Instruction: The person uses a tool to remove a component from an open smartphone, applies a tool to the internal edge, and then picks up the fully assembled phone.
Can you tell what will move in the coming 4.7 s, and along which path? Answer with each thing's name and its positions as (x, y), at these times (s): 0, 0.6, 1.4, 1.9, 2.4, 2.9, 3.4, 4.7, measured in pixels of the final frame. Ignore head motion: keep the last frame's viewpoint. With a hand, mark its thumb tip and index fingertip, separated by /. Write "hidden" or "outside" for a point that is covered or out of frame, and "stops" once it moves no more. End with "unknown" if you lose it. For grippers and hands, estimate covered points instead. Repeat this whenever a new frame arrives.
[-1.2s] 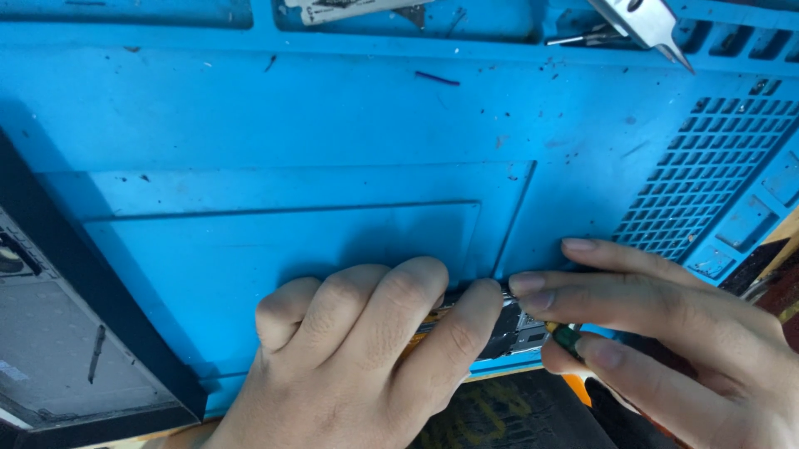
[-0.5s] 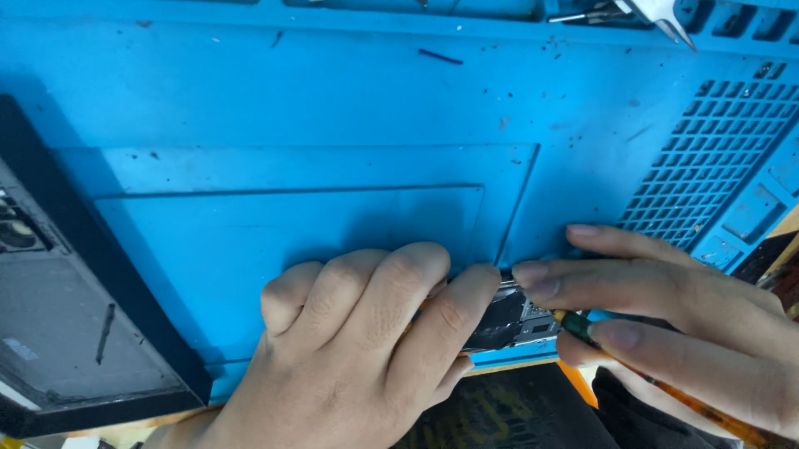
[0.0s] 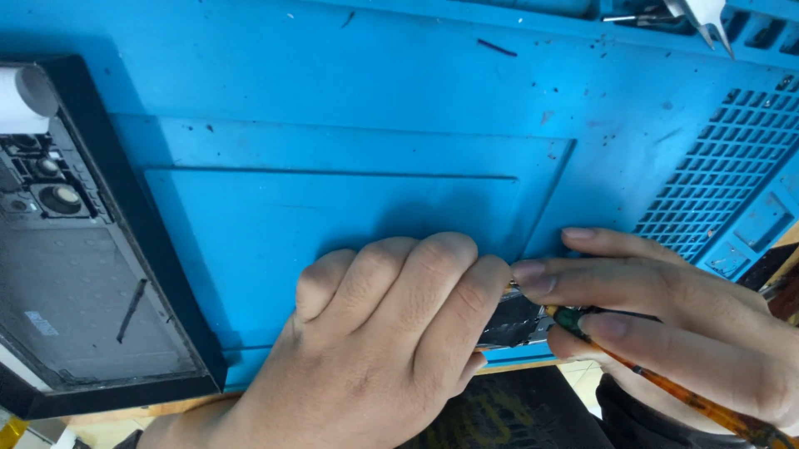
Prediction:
black smartphone with open back: (504, 322) (497, 325) (503, 327) (502, 324) (507, 327) (502, 322) (513, 323) (485, 325)
thin orange and green precision tool: (643, 372) (627, 381) (668, 382) (644, 392) (681, 381) (641, 388) (685, 377) hidden
left hand: (498, 330)/(495, 277) (486, 317)/(487, 282) (479, 334)/(487, 288) (465, 328)/(492, 281) (495, 345)/(488, 284) (482, 336)/(491, 284) (482, 317)/(507, 283) (463, 343)/(504, 291)
right hand: (615, 372)/(566, 311) (562, 401)/(563, 316) (564, 377)/(589, 317) (560, 402)/(590, 323) (586, 384)/(606, 321) (560, 382)/(581, 322) (592, 382)/(610, 312) (678, 342)/outside

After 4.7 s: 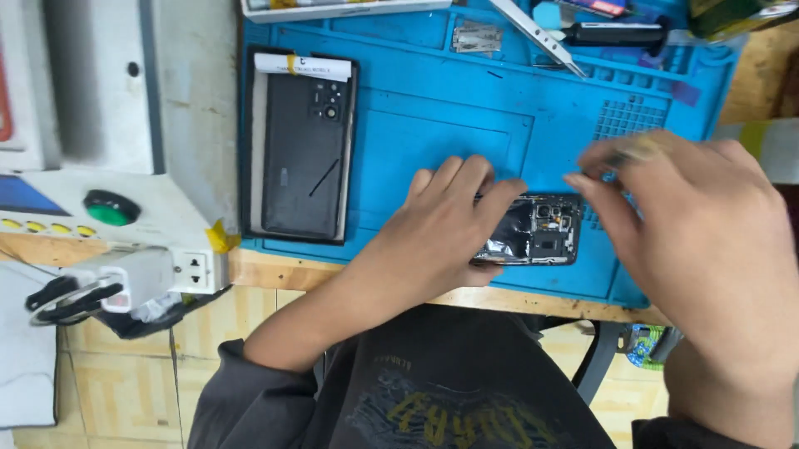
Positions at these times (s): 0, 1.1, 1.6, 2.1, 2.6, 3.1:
black smartphone with open back: (509, 229) (539, 264) (534, 346) (561, 351) (563, 360) (559, 358)
thin orange and green precision tool: (628, 153) (388, 3) stops
left hand: (501, 265)/(513, 188) (527, 319)/(534, 225) (502, 434)/(567, 267) (532, 348)/(549, 258) (556, 358)/(576, 305) (554, 357)/(574, 297)
right hand: (573, 190)/(599, 172) outside (601, 333)/(471, 271) (630, 387)/(493, 366) (616, 363)/(500, 319) (606, 350)/(500, 324)

